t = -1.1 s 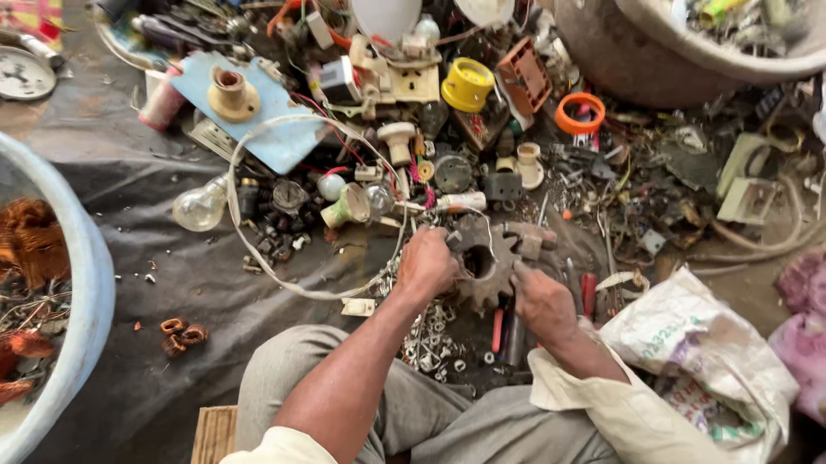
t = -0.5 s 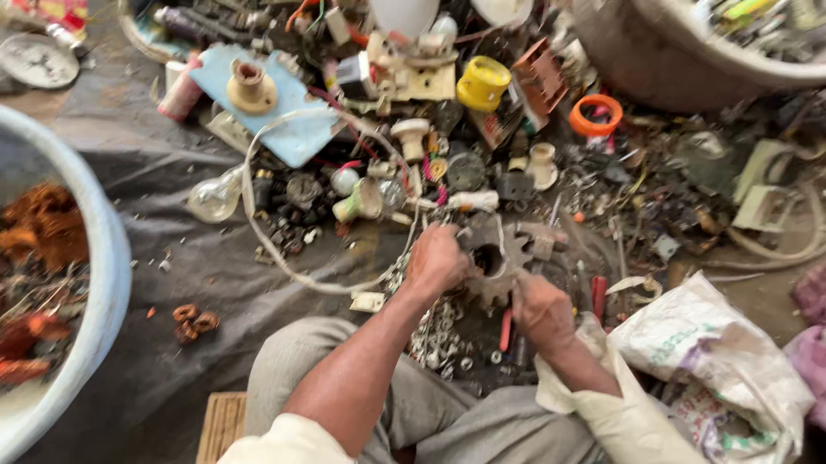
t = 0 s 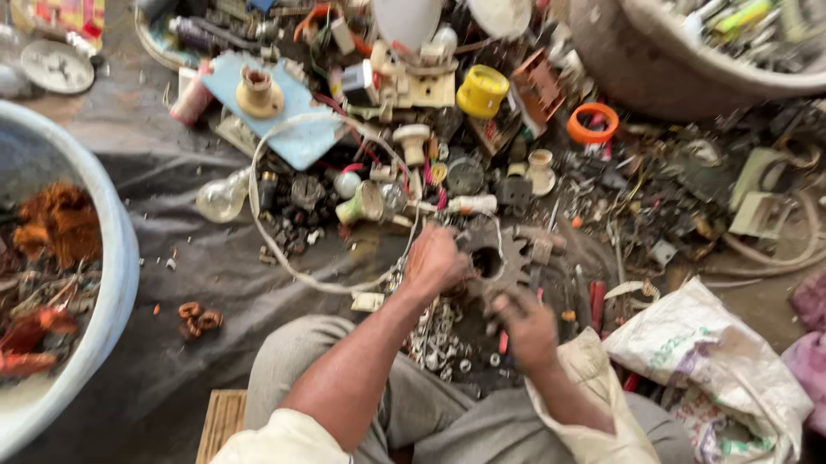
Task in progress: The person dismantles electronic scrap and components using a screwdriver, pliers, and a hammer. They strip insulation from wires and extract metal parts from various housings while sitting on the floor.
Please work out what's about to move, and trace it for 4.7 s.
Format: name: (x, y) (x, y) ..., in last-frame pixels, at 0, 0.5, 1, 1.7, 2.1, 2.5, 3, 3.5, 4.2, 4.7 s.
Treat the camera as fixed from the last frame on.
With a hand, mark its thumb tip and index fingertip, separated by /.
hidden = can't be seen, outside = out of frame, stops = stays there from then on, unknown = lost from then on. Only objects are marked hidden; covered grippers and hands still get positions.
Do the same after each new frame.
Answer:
flat dark metal piece: (462, 238) (486, 241) (485, 239) (484, 244) (482, 241) (482, 239) (483, 242) (439, 213) (454, 243) (467, 267)
left hand: (454, 255)/(457, 238) (490, 269)/(492, 266) (491, 270)/(491, 267) (485, 274)/(487, 265) (485, 270)/(489, 262) (485, 267)/(487, 262) (483, 271)/(487, 266) (444, 231)/(445, 224) (400, 213)/(392, 209) (470, 257)/(474, 254)
right hand: (499, 302)/(490, 295) (508, 276)/(497, 269) (498, 275)/(490, 267) (499, 271)/(490, 265) (498, 270)/(487, 260) (496, 271)/(487, 262) (494, 275)/(490, 265) (507, 265)/(497, 257) (300, 274)/(297, 236) (487, 285)/(487, 283)

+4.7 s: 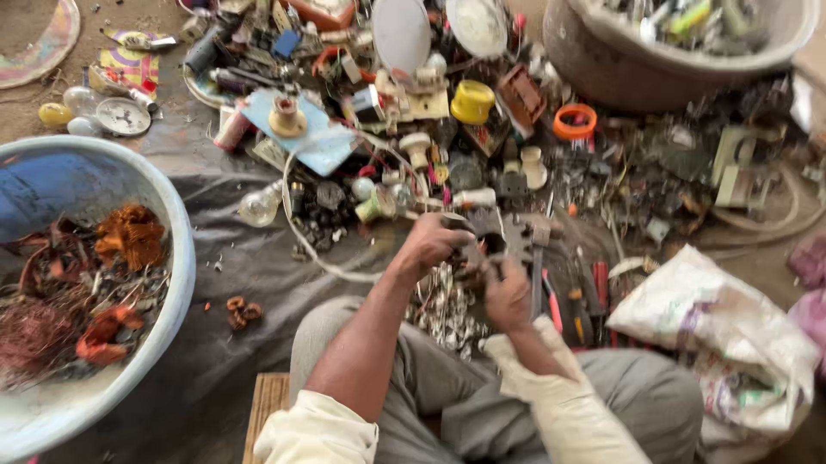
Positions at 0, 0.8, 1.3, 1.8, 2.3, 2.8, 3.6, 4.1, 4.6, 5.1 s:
loop of white wire: (285, 196) (285, 196) (285, 196) (285, 196) (285, 196) (264, 198) (378, 163) (384, 165) (392, 151) (393, 149)
red-handled pliers: (549, 296) (549, 296) (549, 296) (549, 296) (549, 296) (549, 296) (549, 296) (510, 302) (523, 278) (461, 324)
flat dark metal piece: (457, 226) (451, 299) (459, 298) (429, 271) (427, 253) (435, 294) stops
hammer with dark handle: (538, 231) (538, 231) (538, 231) (538, 231) (538, 231) (538, 231) (538, 231) (515, 228) (525, 219) (525, 219)
left hand: (466, 234)/(469, 233) (473, 300)/(476, 305) (482, 323)/(478, 321) (449, 286)/(446, 279) (442, 266)/(445, 255) (355, 182)/(344, 169) (397, 177)/(405, 175) (396, 174)/(402, 173) (398, 161)/(403, 153) (399, 148)/(400, 139)
right hand: (484, 262)/(485, 262) (489, 321)/(482, 319) (629, 350)/(584, 303) (495, 327)/(487, 320) (539, 270)/(555, 245) (442, 309)/(445, 294) (551, 243)/(554, 239) (527, 269)/(536, 285) (531, 302)/(529, 290) (460, 349)/(450, 338)

